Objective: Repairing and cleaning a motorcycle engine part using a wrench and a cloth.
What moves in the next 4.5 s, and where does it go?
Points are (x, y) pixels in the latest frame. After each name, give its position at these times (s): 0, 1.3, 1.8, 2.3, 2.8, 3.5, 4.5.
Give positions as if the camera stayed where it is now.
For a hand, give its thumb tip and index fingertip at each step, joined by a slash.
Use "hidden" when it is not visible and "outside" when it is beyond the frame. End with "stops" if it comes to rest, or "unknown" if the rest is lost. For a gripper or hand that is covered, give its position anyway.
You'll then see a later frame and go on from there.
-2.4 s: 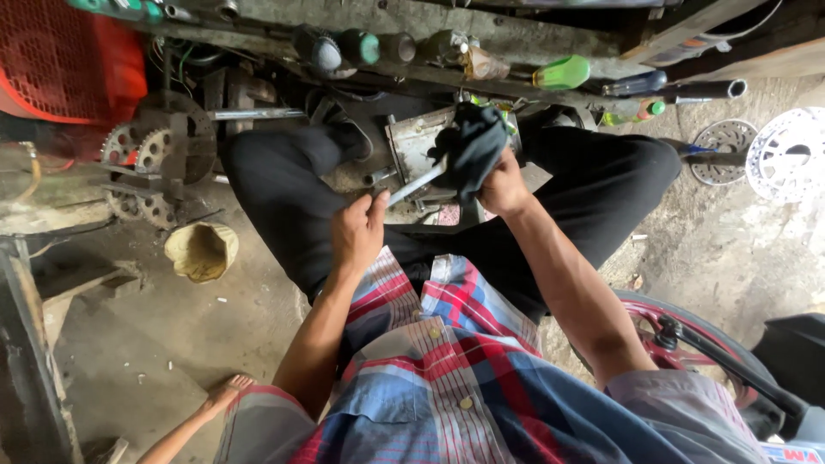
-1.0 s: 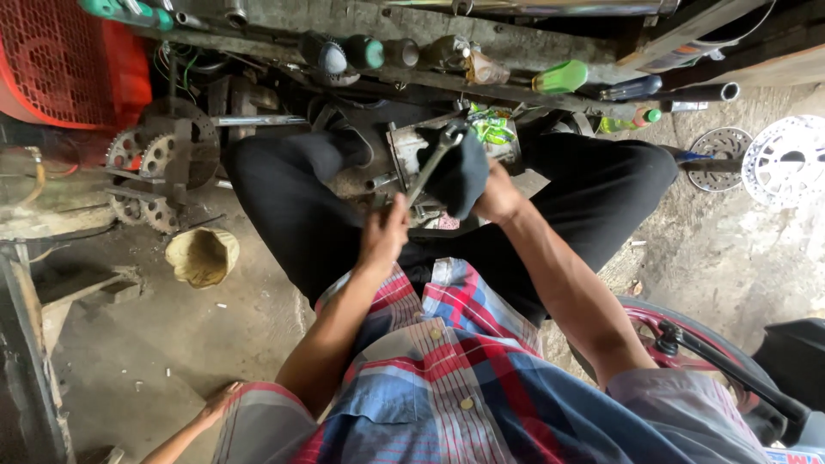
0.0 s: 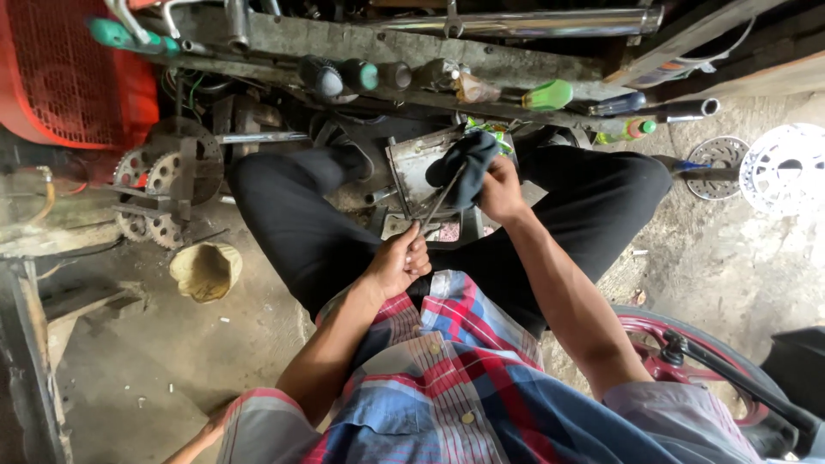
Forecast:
dark blue-grey cloth: (467, 165) (486, 160) (480, 164) (448, 175) (474, 169) (463, 170) (425, 211)
large combination wrench: (438, 204) (424, 191) (426, 202) (440, 206) (455, 206) (458, 200) (394, 197)
left hand: (415, 221)/(410, 249) (402, 213)/(404, 236) (400, 218)/(396, 242) (433, 224)/(426, 241) (435, 211)/(438, 238) (446, 215)/(452, 233) (368, 179)/(369, 189)
right hand: (471, 163)/(465, 167) (498, 167)/(487, 141) (483, 151)/(474, 142) (470, 165)/(462, 167) (495, 153)/(476, 156) (474, 173)/(464, 175) (434, 216)/(434, 225)

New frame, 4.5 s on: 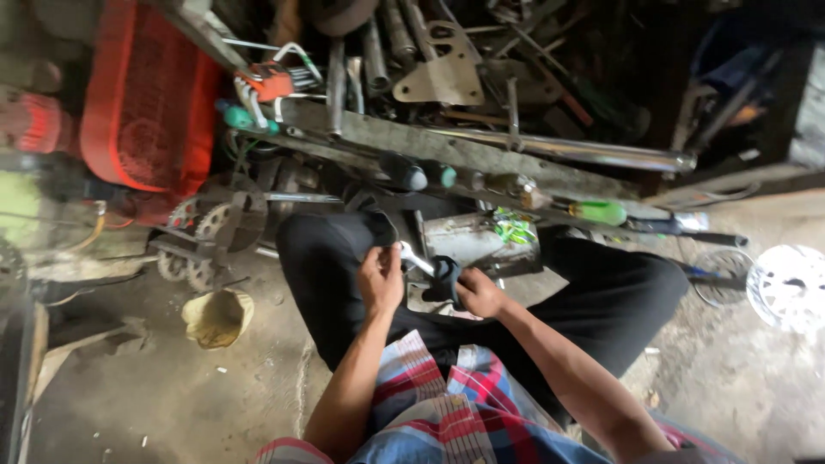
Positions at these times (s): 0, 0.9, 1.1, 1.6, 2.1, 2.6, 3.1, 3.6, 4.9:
dark blue-grey cloth: (443, 278) (444, 261) (445, 259) (454, 264) (452, 264) (450, 263) (483, 235) (497, 236) (510, 249)
large combination wrench: (419, 263) (420, 260) (383, 249) (383, 63) (417, 80) (429, 80) (486, 63) stops
small combination wrench: (513, 113) (513, 113) (513, 113) (513, 113) (513, 113) (513, 113) (513, 113) (513, 113) (490, 92)
left hand: (397, 244)/(395, 253) (416, 256)/(419, 255) (377, 245)/(385, 248) (391, 49)/(377, 15) (432, 73)/(422, 54) (445, 64)/(428, 49) (505, 240)/(497, 232) (511, 260)/(505, 250) (508, 115)/(469, 114)
right hand: (452, 284)/(451, 292) (452, 272)/(452, 274) (453, 278)/(451, 271) (463, 273)/(469, 273) (460, 271)/(457, 263) (458, 270)/(452, 263) (484, 240)/(477, 236) (487, 241)/(476, 243) (481, 242)/(488, 238)

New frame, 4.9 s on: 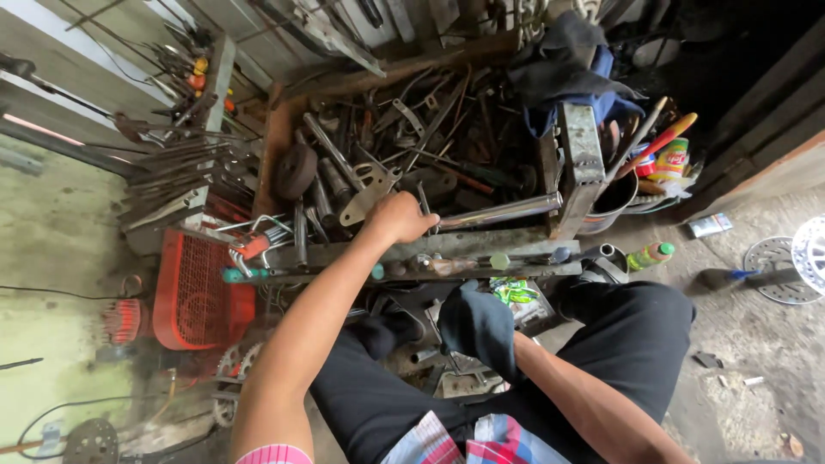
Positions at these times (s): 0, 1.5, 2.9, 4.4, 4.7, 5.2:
dark blue-grey cloth: (478, 329) (498, 307) (482, 322) (467, 322) (478, 330) (479, 336)
small combination wrench: (425, 206) (440, 340) (442, 324) (429, 326) (432, 328) (436, 334)
left hand: (435, 222)/(409, 228) (435, 350)/(433, 359) (427, 323)/(423, 328) (416, 316)/(415, 327) (418, 326)/(412, 310) (451, 327)/(441, 336)
right hand: (451, 329)/(456, 323) (473, 314)/(475, 311) (474, 334)/(468, 330) (465, 341)/(453, 340) (466, 336)/(462, 329) (472, 346)/(471, 344)

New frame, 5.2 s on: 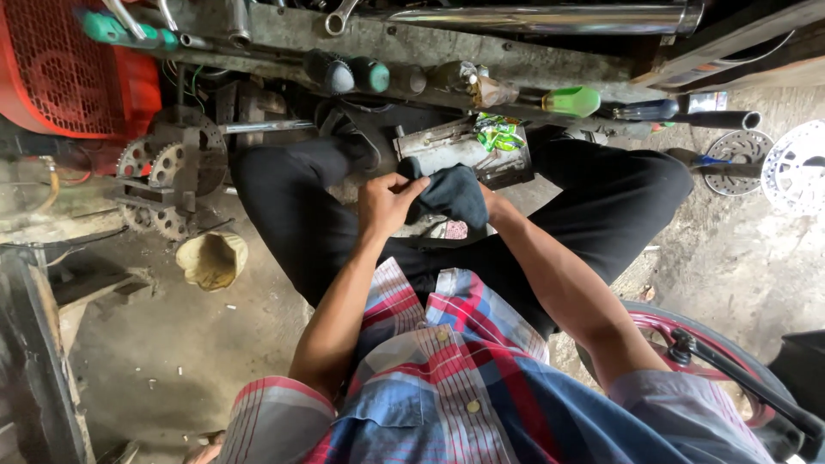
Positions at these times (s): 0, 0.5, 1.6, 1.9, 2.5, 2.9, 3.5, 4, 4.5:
dark blue-grey cloth: (449, 195) (446, 187) (452, 184) (455, 183) (455, 191) (452, 189) (454, 189) (467, 168) (463, 168)
left hand: (425, 182)/(410, 191) (378, 161)/(370, 177) (404, 180)/(405, 174) (411, 181)/(413, 175) (423, 195)/(421, 184) (415, 186)/(408, 186) (413, 172)/(415, 188) (409, 198)/(406, 169) (407, 187)/(400, 173)
right hand: (439, 204)/(437, 202) (434, 199)/(428, 196) (436, 193)/(437, 193) (437, 193)/(438, 189) (445, 210)/(440, 203) (442, 212)/(439, 203) (428, 198)/(424, 181) (444, 189)/(450, 179) (444, 181)/(440, 171)

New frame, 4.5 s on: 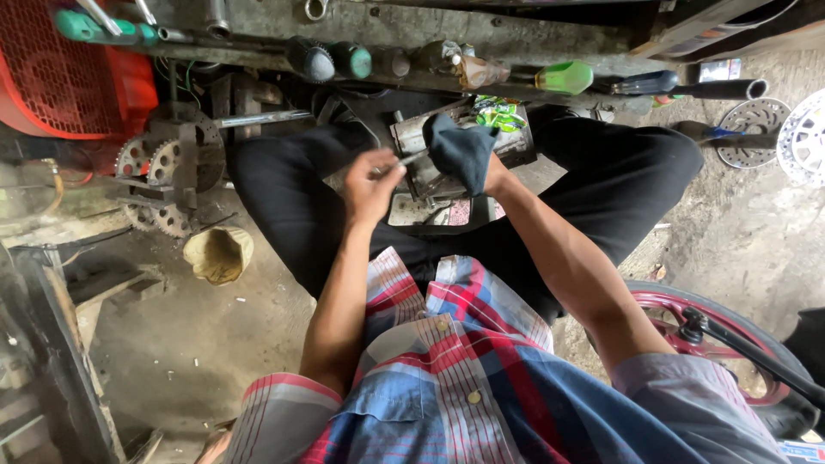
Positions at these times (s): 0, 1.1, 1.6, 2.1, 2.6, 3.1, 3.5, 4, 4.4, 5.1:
dark blue-grey cloth: (460, 151) (444, 165) (460, 153) (452, 153) (455, 152) (452, 144) (455, 149) (461, 141) (462, 143) (454, 140)
small combination wrench: (404, 162) (399, 153) (423, 176) (418, 166) (419, 176) (416, 175) (418, 171) (413, 167) stops
left hand: (405, 172)/(397, 158) (402, 167)/(396, 150) (424, 183)/(422, 171) (407, 178)/(417, 180) (411, 182)/(418, 190) (408, 180)/(428, 179) (414, 179)/(420, 186) (412, 180)/(414, 180) (411, 181)/(422, 185) (409, 180)/(420, 185)
right hand: (442, 164)/(437, 154) (432, 173)/(430, 157) (443, 162)/(437, 145) (436, 170)/(430, 155) (432, 158)/(433, 153) (441, 173)/(436, 153) (428, 167)/(431, 154) (449, 162)/(444, 152) (439, 151)/(447, 127) (441, 150)/(437, 139)

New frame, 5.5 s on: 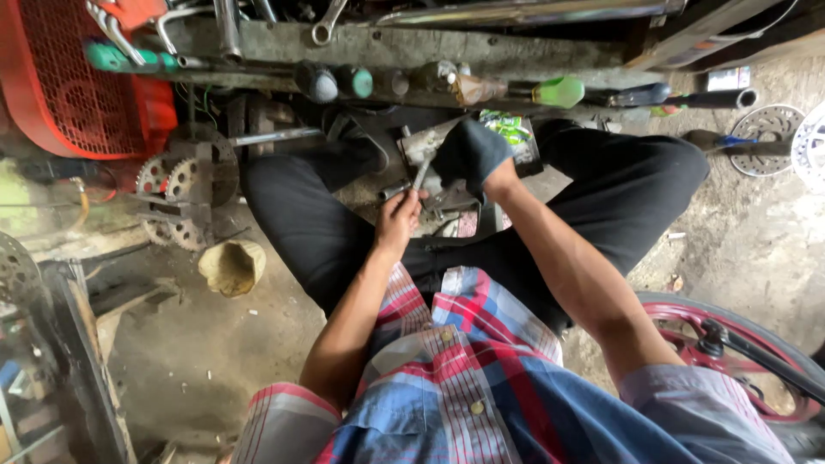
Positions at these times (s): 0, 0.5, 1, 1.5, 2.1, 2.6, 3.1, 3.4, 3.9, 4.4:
dark blue-grey cloth: (469, 153) (451, 160) (466, 154) (458, 159) (459, 164) (474, 158) (471, 156) stops
left hand: (416, 192)/(427, 196) (411, 185)/(425, 194) (423, 191)/(431, 200) (419, 197)/(431, 203) (420, 193)/(428, 209) (414, 192)/(422, 207) (418, 191)/(423, 205) (413, 187)/(410, 190) (414, 187)/(408, 186) (418, 187)/(416, 191)
right hand: (462, 147)/(462, 137) (444, 166)/(437, 147) (454, 153)/(449, 153) (447, 170)/(443, 159) (445, 171)/(446, 160) (441, 168)/(454, 170) (457, 163)/(456, 152) (453, 153)/(450, 153) (468, 160)/(465, 160) (453, 144)/(454, 146)

